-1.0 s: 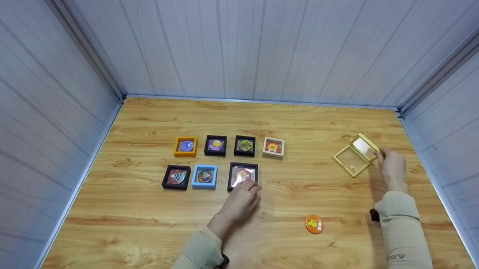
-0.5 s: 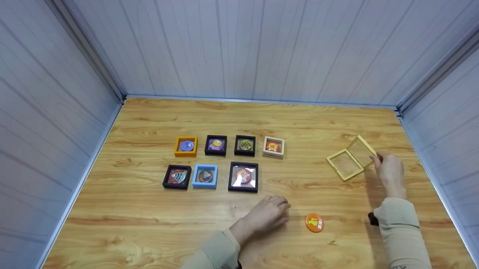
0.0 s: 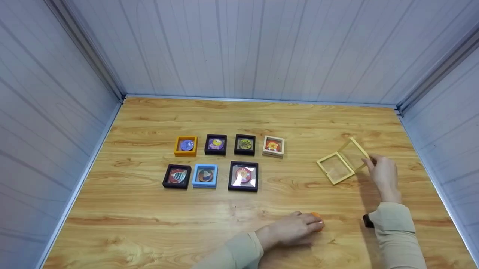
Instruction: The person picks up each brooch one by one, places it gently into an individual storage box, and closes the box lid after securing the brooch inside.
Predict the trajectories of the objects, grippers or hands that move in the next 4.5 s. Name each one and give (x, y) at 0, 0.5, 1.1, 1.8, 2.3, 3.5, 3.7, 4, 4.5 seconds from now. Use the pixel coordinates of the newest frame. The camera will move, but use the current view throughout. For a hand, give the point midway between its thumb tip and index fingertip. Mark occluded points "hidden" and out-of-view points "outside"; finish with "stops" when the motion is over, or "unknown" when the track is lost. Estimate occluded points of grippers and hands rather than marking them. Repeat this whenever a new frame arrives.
round orange brooch: (316, 218) (315, 219) (309, 219) (307, 223) (305, 226) (273, 208) (269, 206) (268, 203) (280, 201)
pale yellow hinged display box: (342, 163) (335, 167) (333, 171) (331, 176) (327, 179) (305, 193) (302, 195) stops
left hand: (317, 233) (328, 247) (316, 236) (312, 227) (304, 224) (274, 206) (270, 203) (269, 201) (281, 198)
right hand: (363, 157) (356, 159) (353, 164) (351, 168) (346, 172) (324, 187) (320, 190) stops

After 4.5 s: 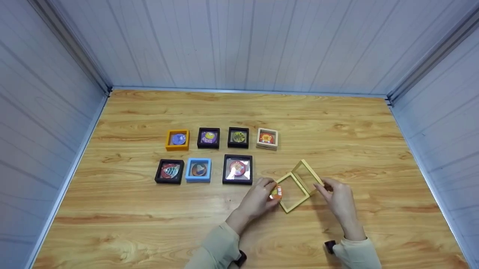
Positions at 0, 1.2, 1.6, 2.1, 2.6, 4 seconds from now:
round orange brooch: (275, 193) (291, 192) stops
left hand: (276, 190) (291, 189) (291, 188) (277, 189) (273, 190) (273, 189)
right hand: (314, 182) (313, 182) (312, 182) (316, 181) (309, 186) (285, 204)

